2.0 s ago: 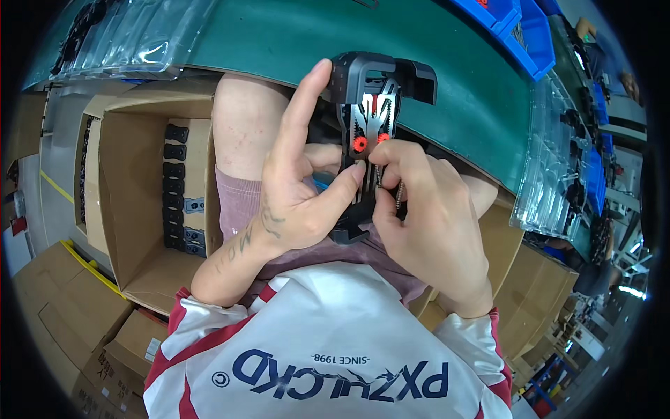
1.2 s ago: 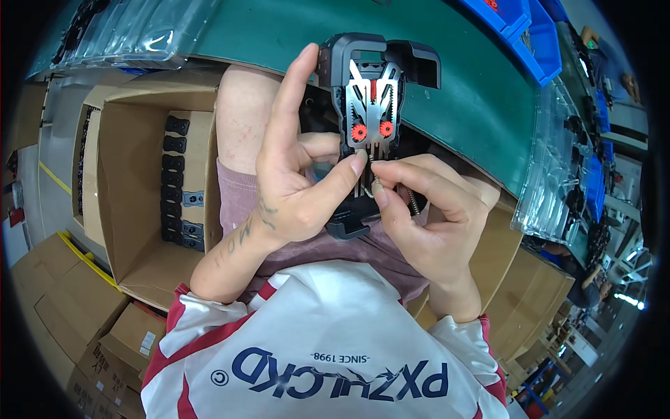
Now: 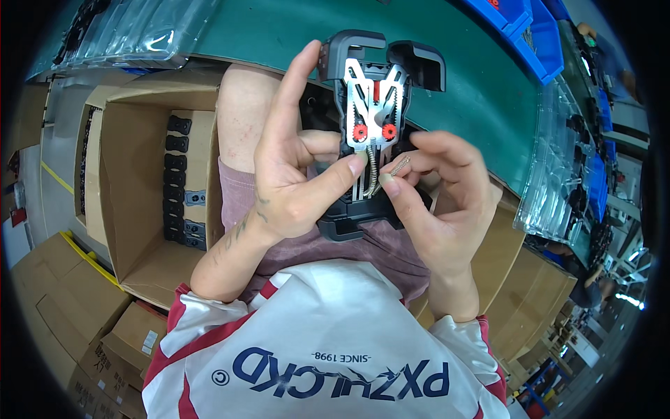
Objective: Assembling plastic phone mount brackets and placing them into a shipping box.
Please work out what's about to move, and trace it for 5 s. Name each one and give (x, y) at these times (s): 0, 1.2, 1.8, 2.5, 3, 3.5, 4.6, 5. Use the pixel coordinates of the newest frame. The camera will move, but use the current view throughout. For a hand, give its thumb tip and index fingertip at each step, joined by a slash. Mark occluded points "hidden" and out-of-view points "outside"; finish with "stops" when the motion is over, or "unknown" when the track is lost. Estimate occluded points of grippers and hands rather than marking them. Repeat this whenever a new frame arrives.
black phone mount assembly with red gears: (375, 134) (432, 140) (455, 163) (431, 177) (442, 173) (373, 130) (243, 71) (240, 80)
metal coil spring: (373, 173) (426, 168) (454, 186) (423, 205) (436, 199) (382, 161) (272, 91) (269, 99)
metal coil spring: (398, 168) (432, 171) (458, 187) (431, 206) (442, 199) (390, 159) (277, 82) (273, 90)
black plastic cover plate: hidden (480, 197) (448, 188) (465, 208) (479, 226) (497, 147) hidden hidden
left hand: (352, 165)/(300, 57) (421, 159)/(409, 63) (441, 185)/(447, 127) (408, 198)/(409, 113) (419, 195)/(411, 108) (366, 158)/(352, 96) (247, 103)/(242, 68) (237, 115)/(241, 80)
right hand: (388, 183)/(396, 147) (483, 216)/(488, 209) (443, 193)/(443, 190) (439, 211)/(435, 209) (483, 239)/(474, 229) (539, 195)/(526, 163) (468, 181)/(476, 175) (464, 221)/(477, 215)

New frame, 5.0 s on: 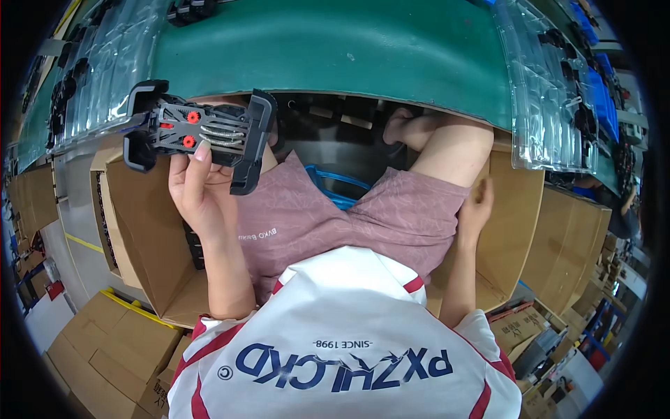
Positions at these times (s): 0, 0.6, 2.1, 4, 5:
black phone mount assembly with red gears: (195, 130) (215, 155) (196, 169) (197, 183) (207, 169)
metal coil spring: (222, 136) (239, 161) (218, 171) (219, 184) (231, 173)
metal coil spring: (223, 128) (239, 153) (218, 164) (218, 176) (231, 165)
left hand: (201, 157)/(196, 129) (221, 175)/(216, 161) (204, 186)/(199, 173) (204, 198)/(194, 182) (210, 190)/(203, 174)
right hand: (468, 188)/(481, 179) (457, 194)/(466, 195) (460, 199)/(470, 202) unknown

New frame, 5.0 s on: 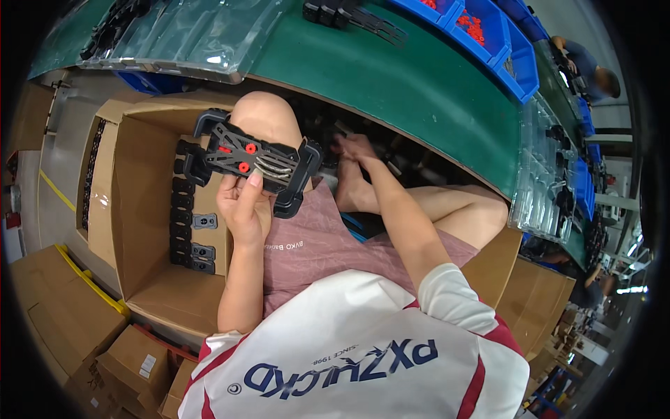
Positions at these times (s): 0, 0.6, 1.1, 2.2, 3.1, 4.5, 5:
black phone mount assembly with red gears: (250, 159) (243, 160) (246, 153) (280, 145) (378, 172) (407, 155) (422, 158)
black plastic cover plate: hidden hidden (449, 159) (503, 125) (423, 191) (410, 180) hidden
left hand: (247, 180)/(244, 163) (245, 178)/(240, 158) (250, 170)/(246, 150) (281, 168)/(279, 155) (371, 189)/(364, 162) (387, 169)/(394, 149) (418, 166)/(415, 107)
right hand: (335, 140)/(340, 144) (381, 126)/(376, 127) (461, 174)/(467, 171) (494, 147)/(485, 112) (383, 178)/(412, 134) (409, 163)/(418, 157) (422, 161)/(442, 135)

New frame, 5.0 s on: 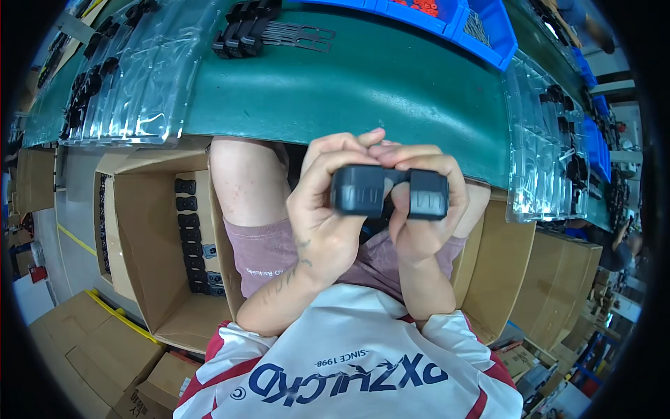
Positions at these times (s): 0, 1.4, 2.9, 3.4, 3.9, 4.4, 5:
black phone mount assembly with red gears: (385, 192) (309, 158) hidden hidden hidden hidden hidden
black plastic base plate: (208, 250) (208, 250) (236, 253) (238, 222) (320, 219) (386, 218) (367, 207)
small red plastic button: hidden hidden hidden (421, 3) (354, 208) (366, 198) (380, 187)
left hand: (387, 198)/(367, 134) (357, 154)/(303, 80) (240, 255)/(236, 250) (226, 231)/(230, 228) (273, 232)/(298, 193) (413, 233)/(419, 192) (361, 207)/(370, 171)
right hand: (387, 195)/(408, 160) (340, 257)/(390, 140) outside outside/(408, 4) (356, 212)/(354, 192) (419, 205)/(424, 195) (559, 110)/(558, 99)

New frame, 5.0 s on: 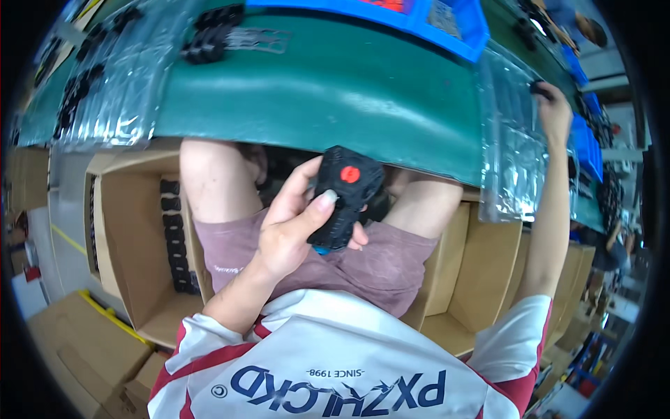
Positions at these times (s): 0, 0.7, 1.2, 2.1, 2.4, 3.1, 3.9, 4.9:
black plastic base plate: (342, 199) (325, 200) (341, 200) (316, 199) (299, 217) (87, 79) (264, 156) (331, 204)
small red plastic button: (350, 174) (345, 172) (360, 176) (342, 166) (331, 175) (79, 63) (289, 125) (354, 186)
black corner clamp with toothed metal arm: (541, 90) (380, 170) (391, 175) (372, 161) (360, 171) (100, 69) (330, 103) (387, 199)
black corner clamp with toothed metal arm: hidden hidden hidden hidden hidden hidden (361, 153) (342, 155)
left hand: (328, 193)/(341, 159) (305, 187)/(340, 170) (347, 194)/(354, 173) (323, 196)/(334, 164) (329, 200)/(331, 195) (81, 66)/(82, 68) (287, 157)/(294, 134) (339, 210)/(340, 189)
right hand: (547, 102)/(546, 91) (406, 172)/(394, 133) (400, 192)/(397, 145) (383, 173)/(380, 104) (366, 197)/(366, 105) (393, 129)/(389, 97) (381, 162)/(380, 119) (359, 153)/(348, 130)

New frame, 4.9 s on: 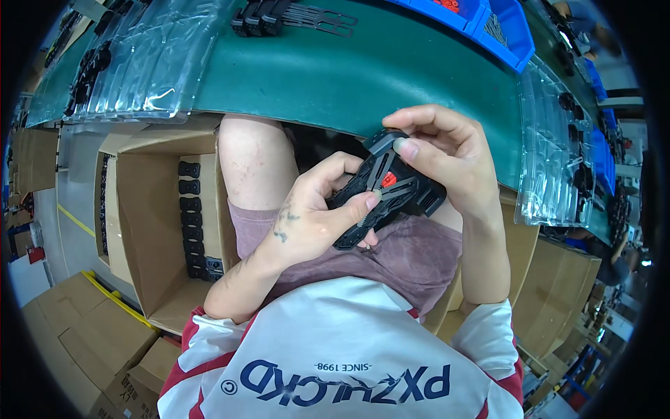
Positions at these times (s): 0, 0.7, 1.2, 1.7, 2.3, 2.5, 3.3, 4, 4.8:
black plastic base plate: (375, 197) (306, 174) (315, 168) (341, 159) (345, 159) (344, 161) (359, 163) (324, 185) (324, 183)
small red plastic button: (389, 180) (301, 140) (309, 133) (334, 117) (343, 122) (343, 122) (359, 126) (318, 165) (317, 164)
black corner clamp with toothed metal arm: (421, 195) (326, 117) (332, 108) (361, 88) (375, 91) (376, 91) (393, 101) (331, 151) (332, 150)
black corner clamp with toothed metal arm: (383, 148) (269, 126) (281, 114) (301, 92) (306, 95) (304, 96) (317, 103) (288, 150) (285, 147)
wide black clamp with slotted metal plate: hidden (290, 20) (405, 103) (349, 200) (349, 204) (348, 208) (363, 210) (437, 169) (436, 187)
left hand: (373, 203)/(374, 181) (292, 157)/(303, 165) (302, 148)/(314, 153) (322, 134)/(334, 144) (332, 182)/(344, 151) (342, 195)/(344, 146) (335, 143)/(351, 146) (310, 172)/(310, 172) (309, 174)/(311, 162)
right hand: (401, 147)/(390, 123) (288, 24)/(300, 8) (414, 137)/(430, 121) (365, 240)/(377, 228) (367, 241)/(380, 231) (368, 243)/(380, 233) (377, 243)/(380, 238) (446, 180)/(442, 167) (449, 183)/(441, 181)

